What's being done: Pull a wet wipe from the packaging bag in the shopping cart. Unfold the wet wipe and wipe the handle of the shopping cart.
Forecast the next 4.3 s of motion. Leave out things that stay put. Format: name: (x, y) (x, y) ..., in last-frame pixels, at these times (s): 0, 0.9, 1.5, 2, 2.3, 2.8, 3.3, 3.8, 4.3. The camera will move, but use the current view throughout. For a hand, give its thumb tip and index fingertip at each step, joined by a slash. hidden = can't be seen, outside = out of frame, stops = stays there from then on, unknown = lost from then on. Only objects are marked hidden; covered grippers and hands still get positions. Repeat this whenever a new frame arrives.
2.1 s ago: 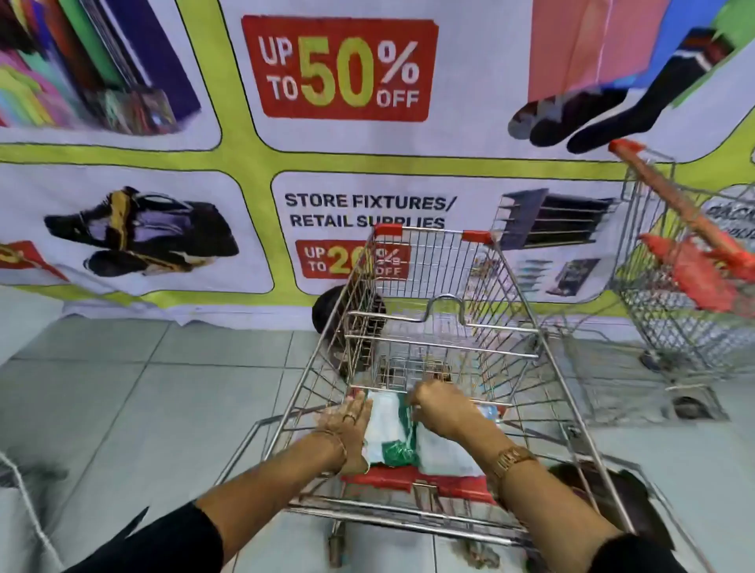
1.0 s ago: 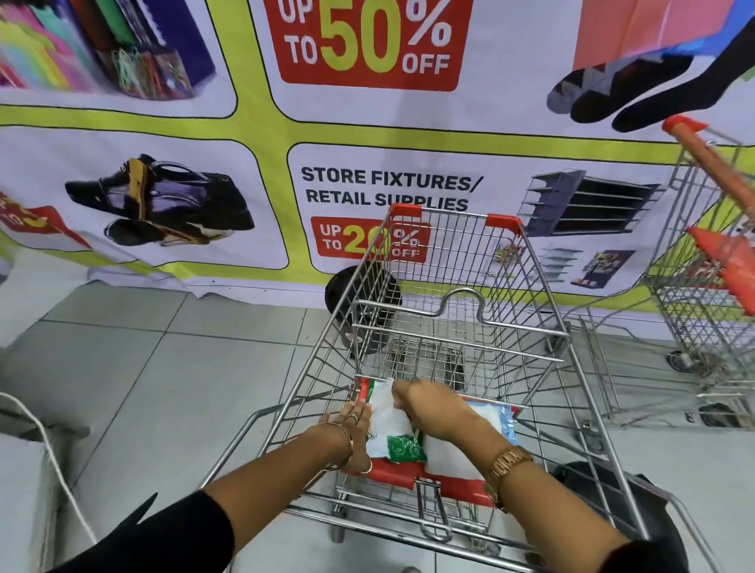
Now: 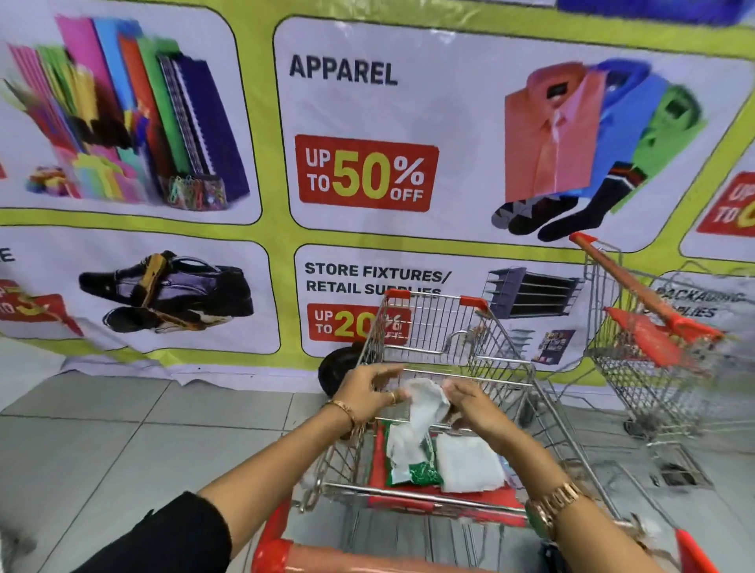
white wet wipe: (425, 405) (455, 401) (495, 484) (529, 485) (502, 467) (499, 488) (496, 473) (516, 570) outside
left hand: (412, 394)/(404, 364) (402, 373)/(411, 379) (443, 474)/(453, 490) (453, 439)/(464, 457) (499, 428)/(494, 456) (492, 455)/(485, 466) (458, 457)/(441, 450) (381, 547)/(427, 563) (415, 548)/(418, 559)
right hand: (441, 381)/(432, 404) (487, 421)/(487, 427) (536, 482)/(541, 493) (539, 472)/(531, 474) (519, 463)/(507, 465) (517, 475)/(505, 481) (551, 483)/(544, 492) (636, 555)/outside outside

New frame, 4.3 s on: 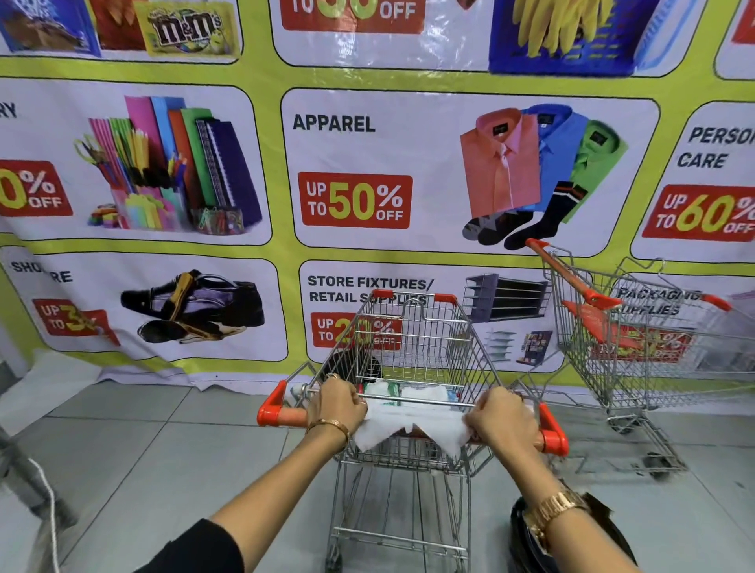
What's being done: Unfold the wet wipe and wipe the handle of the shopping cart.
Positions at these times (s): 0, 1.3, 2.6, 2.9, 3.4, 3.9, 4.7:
white wet wipe: (412, 423) (402, 427) (373, 429) (504, 437) (429, 431) (362, 427) (352, 422)
left hand: (357, 399)/(359, 406) (305, 381)/(303, 358) (307, 386)/(300, 362) stops
right hand: (472, 415)/(477, 415) (376, 421)/(381, 429) (353, 414)/(359, 419) (484, 428)/(494, 433) (408, 428)/(415, 428) (340, 419)/(348, 422) (331, 416)/(332, 422)

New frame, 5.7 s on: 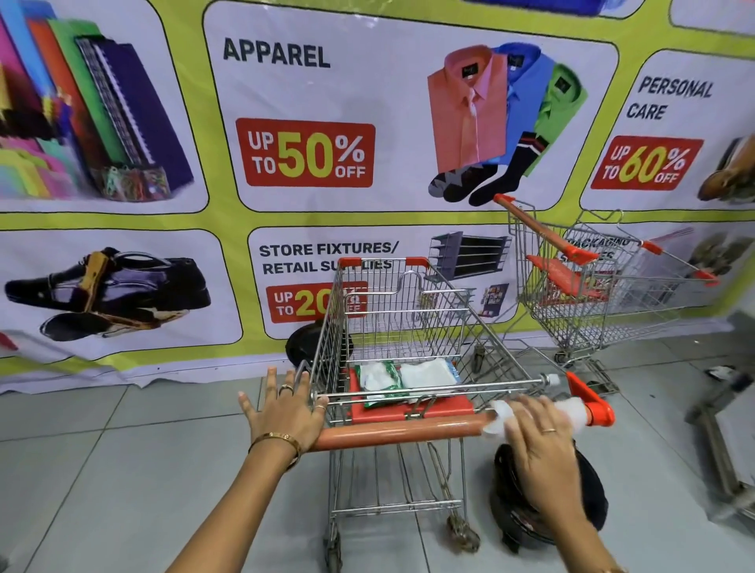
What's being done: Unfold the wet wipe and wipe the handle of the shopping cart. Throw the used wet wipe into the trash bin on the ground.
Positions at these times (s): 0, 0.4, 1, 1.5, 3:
white wet wipe: (534, 415) (430, 427) (565, 373) outside (618, 415)
left hand: (322, 392)/(305, 363) (325, 392)/(308, 366) (506, 363)/(509, 360) (741, 350)/(737, 345) (595, 404)/(595, 403)
right hand: (512, 416)/(507, 409) (408, 427)/(397, 406) (616, 340)/(620, 343) outside (640, 418)/(644, 422)

